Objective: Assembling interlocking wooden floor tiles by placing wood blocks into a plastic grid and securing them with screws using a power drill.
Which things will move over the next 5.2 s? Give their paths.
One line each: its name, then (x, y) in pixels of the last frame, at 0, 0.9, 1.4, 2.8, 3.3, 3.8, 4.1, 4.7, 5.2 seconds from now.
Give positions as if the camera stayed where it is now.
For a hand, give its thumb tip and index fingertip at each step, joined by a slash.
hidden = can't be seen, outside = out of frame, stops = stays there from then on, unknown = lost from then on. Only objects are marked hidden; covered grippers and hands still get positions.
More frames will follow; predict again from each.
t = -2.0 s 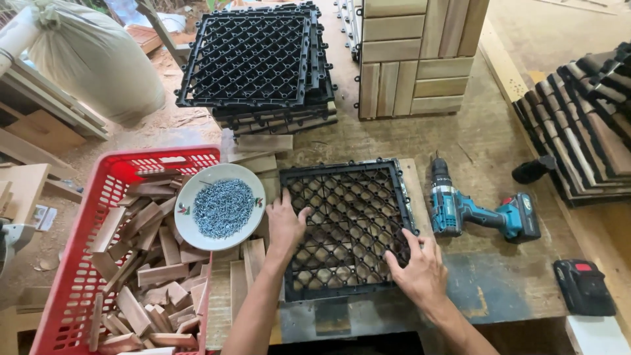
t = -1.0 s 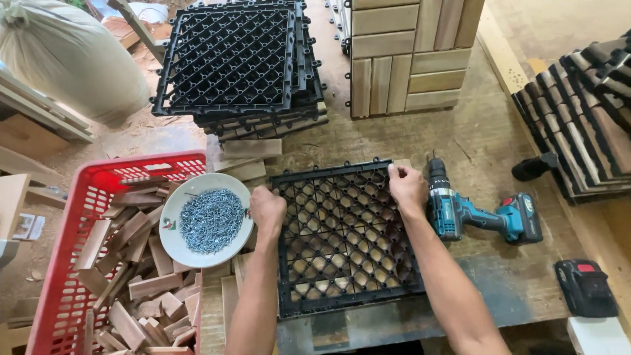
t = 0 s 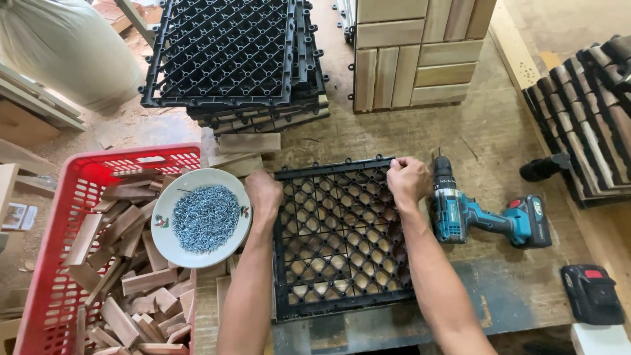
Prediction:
right hand: (396, 164)/(395, 163) (396, 163)/(397, 166) (396, 166)/(396, 167) (382, 161)/(397, 162) (309, 175)/(311, 163) (292, 172)/(295, 170) (285, 171)/(288, 170) stops

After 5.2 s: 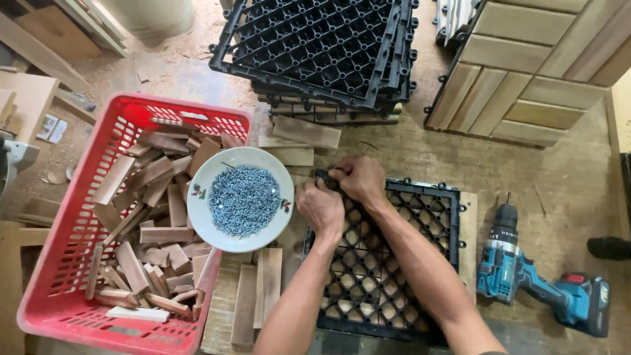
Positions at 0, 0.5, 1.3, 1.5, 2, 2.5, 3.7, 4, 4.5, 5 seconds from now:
teal cordless drill: (527, 275) (527, 275) (527, 275) (527, 275) (527, 275) (527, 275) (527, 275) (530, 271) (461, 203) (451, 203)
left hand: (316, 180)/(316, 182) (316, 179)/(325, 190) (315, 181)/(322, 188) (318, 182)/(322, 185) (341, 196)/(322, 169) (391, 203)/(343, 167) (422, 239)/(388, 177) (423, 240)/(391, 179) (420, 245)/(390, 177) (366, 207)/(345, 179)
right hand: (331, 175)/(334, 169) (321, 173)/(321, 172) (323, 175)/(322, 174) (322, 174)/(321, 173) (328, 171)/(321, 160) (422, 181)/(432, 161) (494, 273)/(521, 223) (526, 286)/(521, 231) (451, 188)/(470, 167) (437, 192)/(455, 166)

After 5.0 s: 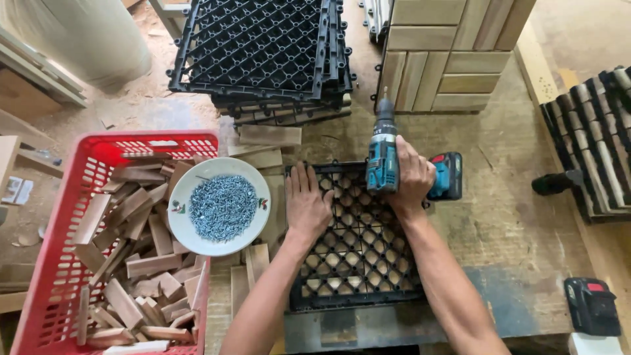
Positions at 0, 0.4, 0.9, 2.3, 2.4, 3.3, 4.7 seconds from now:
teal cordless drill: (400, 166) (388, 159) (390, 157) (394, 165) (397, 166) (513, 245) (513, 284)
left hand: (333, 189)/(310, 169) (326, 188)/(307, 167) (292, 165)/(289, 163) (216, 205)/(220, 203) (216, 206)/(219, 204) (310, 210)/(312, 207) (375, 226)/(373, 210)
right hand: (388, 160)/(397, 135) (386, 150)/(384, 130) (388, 147)/(384, 130) (391, 148)/(389, 131) (392, 149)/(393, 131) (481, 232)/(497, 211) (482, 287)/(476, 254)

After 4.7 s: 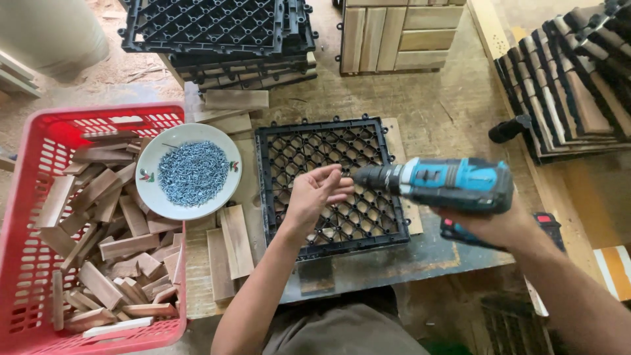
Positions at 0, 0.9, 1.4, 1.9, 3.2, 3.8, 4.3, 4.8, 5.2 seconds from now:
teal cordless drill: (456, 189) (428, 86) (424, 74) (418, 79) (411, 86) (413, 87) (446, 149) (446, 156) (446, 156)
left hand: (341, 173)/(341, 162) (375, 169)/(350, 120) (375, 169)/(350, 119) (376, 167)/(350, 119) (374, 170)/(351, 120) (375, 169)/(350, 121) (267, 138)/(260, 138) (264, 143)/(264, 143) (269, 151)/(263, 146)
right hand: (438, 212)/(431, 182) (413, 113)/(426, 97) (412, 102)/(427, 93) (409, 105)/(421, 97) (406, 110)/(417, 89) (411, 111)/(419, 90) (443, 161)/(438, 119) (279, 129)/(275, 120) (272, 135)/(273, 127)

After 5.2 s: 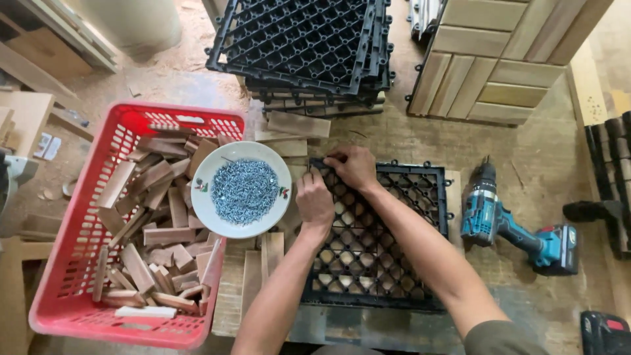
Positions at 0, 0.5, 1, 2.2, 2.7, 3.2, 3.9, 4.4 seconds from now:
left hand: (319, 177)/(313, 171) (373, 202)/(336, 166) (376, 215)/(340, 172) (339, 303)/(340, 276) (315, 299)/(334, 288) (303, 295)/(311, 288) (352, 259)/(343, 201) (335, 222)/(321, 180)
right hand: (324, 161)/(328, 154) (385, 165)/(388, 139) (415, 193)/(430, 163) (399, 286)/(405, 244) (440, 306)/(435, 289) (438, 305)/(432, 291) (404, 233)/(412, 198) (451, 218)/(460, 178)

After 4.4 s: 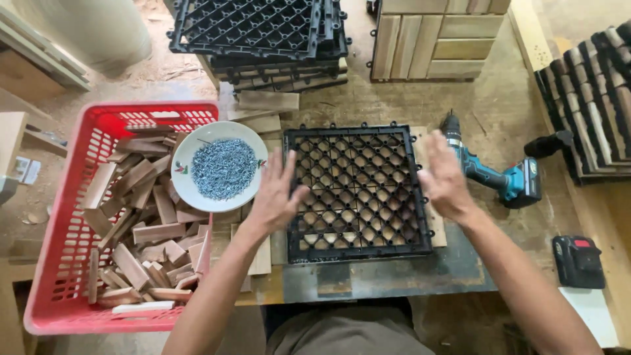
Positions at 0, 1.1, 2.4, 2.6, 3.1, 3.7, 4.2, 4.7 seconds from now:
teal cordless drill: (481, 170) (505, 190) (366, 209) (369, 204) (372, 110) (346, 113) (327, 111) (324, 116)
left hand: (312, 187)/(295, 151) (216, 159)/(212, 157) (271, 196)/(275, 196) (277, 195)/(282, 193) (327, 167)/(316, 151) (350, 177)/(320, 148) stops
right hand: (418, 169)/(421, 130) (480, 210)/(494, 172) (348, 227)/(349, 215) (354, 225)/(343, 205) (364, 134)/(374, 130) (335, 136)/(345, 124) (322, 135)/(329, 121) (329, 135)/(335, 123)

